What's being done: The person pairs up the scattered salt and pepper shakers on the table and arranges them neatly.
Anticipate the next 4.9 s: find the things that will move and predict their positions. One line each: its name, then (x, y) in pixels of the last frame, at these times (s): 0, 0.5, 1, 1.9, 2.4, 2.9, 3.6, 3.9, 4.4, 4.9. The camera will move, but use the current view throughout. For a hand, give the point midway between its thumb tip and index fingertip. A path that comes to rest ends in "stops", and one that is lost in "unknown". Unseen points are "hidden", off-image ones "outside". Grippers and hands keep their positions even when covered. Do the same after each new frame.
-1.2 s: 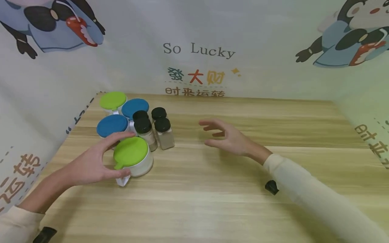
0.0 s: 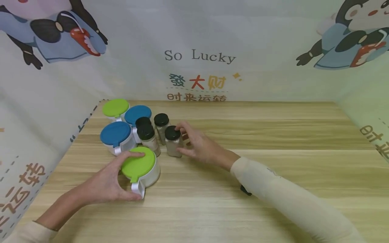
white seasoning pot with green lid: (140, 168) (142, 168) (144, 172) (184, 167) (216, 150) (248, 139) (269, 134) (271, 134) (273, 134) (280, 134)
square glass shaker with black cap: (174, 141) (175, 143) (182, 147) (217, 156) (241, 141) (271, 138) (289, 134) (291, 135) (293, 134) (299, 131)
left hand: (142, 171) (144, 171) (147, 173) (185, 169) (215, 154) (242, 142) (261, 137) (263, 137) (265, 137) (271, 136)
right hand: (173, 138) (171, 139) (178, 140) (211, 150) (234, 137) (261, 131) (280, 128) (281, 128) (284, 126) (289, 125)

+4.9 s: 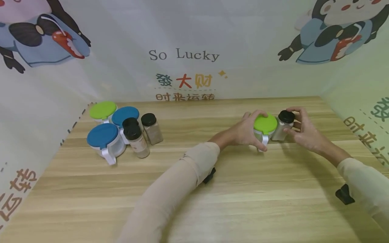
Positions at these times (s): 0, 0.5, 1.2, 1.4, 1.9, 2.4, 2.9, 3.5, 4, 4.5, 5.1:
white seasoning pot with blue lid: (106, 140) (106, 140) (106, 140) (106, 140) (106, 140) (106, 140) (106, 143) (106, 147) (107, 147) (104, 151) (124, 165)
round glass shaker with black cap: (137, 142) (137, 142) (137, 142) (137, 142) (137, 142) (137, 142) (133, 145) (141, 146) (142, 147) (144, 147) (160, 150)
left hand: (258, 132) (258, 128) (231, 104) (202, 93) (121, 95) (105, 131) (109, 145) (113, 146) (113, 147) (111, 150) (132, 163)
right hand: (275, 120) (275, 116) (259, 101) (227, 106) (184, 101) (147, 127) (135, 138) (138, 141) (138, 140) (141, 139) (157, 143)

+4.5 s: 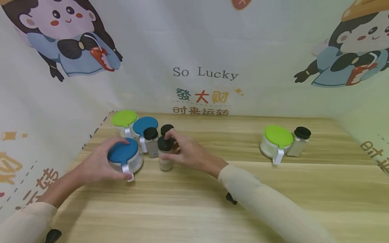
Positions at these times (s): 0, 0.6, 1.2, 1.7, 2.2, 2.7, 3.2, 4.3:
white seasoning pot with blue lid: (125, 156) (144, 170) (180, 166) (199, 158) (216, 145) (217, 137) stops
round glass shaker with black cap: (166, 154) (182, 158) (205, 160) (223, 154) (237, 143) (236, 137) stops
left hand: (131, 156) (151, 169) (183, 168) (202, 160) (216, 147) (216, 139) (215, 139) (211, 114)
right hand: (160, 147) (176, 152) (199, 154) (216, 149) (228, 137) (228, 130) (229, 129) (219, 116)

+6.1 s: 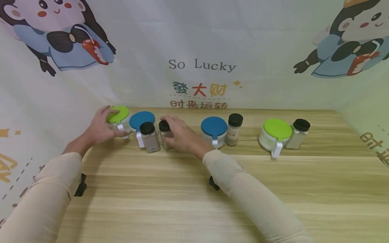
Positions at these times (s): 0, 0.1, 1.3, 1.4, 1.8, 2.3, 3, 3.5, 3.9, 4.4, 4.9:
white seasoning pot with green lid: (119, 119) (117, 121) (106, 126) (106, 127) (100, 146) (116, 162) (175, 168) (199, 168) (223, 167) (256, 169) (284, 169)
square glass shaker with black cap: (166, 135) (167, 135) (172, 131) (172, 130) (175, 127) (181, 147) (201, 166) (225, 166) (250, 167) (282, 168) (309, 170)
left hand: (123, 122) (122, 124) (112, 126) (111, 128) (105, 145) (122, 163) (177, 170) (201, 172) (222, 172) (251, 171) (276, 171)
right hand: (160, 127) (161, 128) (167, 127) (167, 126) (169, 122) (175, 143) (195, 160) (218, 161) (241, 162) (270, 163) (295, 163)

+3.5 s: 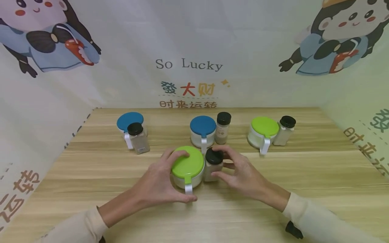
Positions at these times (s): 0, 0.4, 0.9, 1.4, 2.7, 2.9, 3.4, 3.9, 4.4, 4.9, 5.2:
white seasoning pot with green lid: (187, 167) (212, 166) (244, 166) (271, 165) (285, 165) (281, 166) stops
square glass shaker with black cap: (213, 165) (238, 165) (269, 165) (295, 165) (307, 164) stops
left hand: (190, 171) (210, 170) (239, 169) (264, 167) (279, 164) (267, 154) (232, 119) (139, 88) (125, 112) (133, 128) (135, 128)
right hand: (207, 160) (230, 160) (258, 160) (282, 160) (307, 150) (322, 133) (274, 125) (214, 122) (145, 131) (136, 136) (140, 137)

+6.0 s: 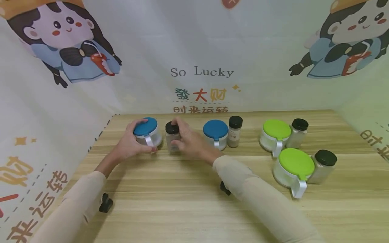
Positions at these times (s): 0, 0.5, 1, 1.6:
white seasoning pot with blue lid: (147, 133) (159, 139) (173, 149) (205, 162)
square glass shaker with black cap: (173, 136) (181, 134) (197, 143) (230, 157)
left hand: (151, 133) (162, 141) (176, 152) (206, 166)
right hand: (168, 132) (175, 130) (190, 139) (222, 153)

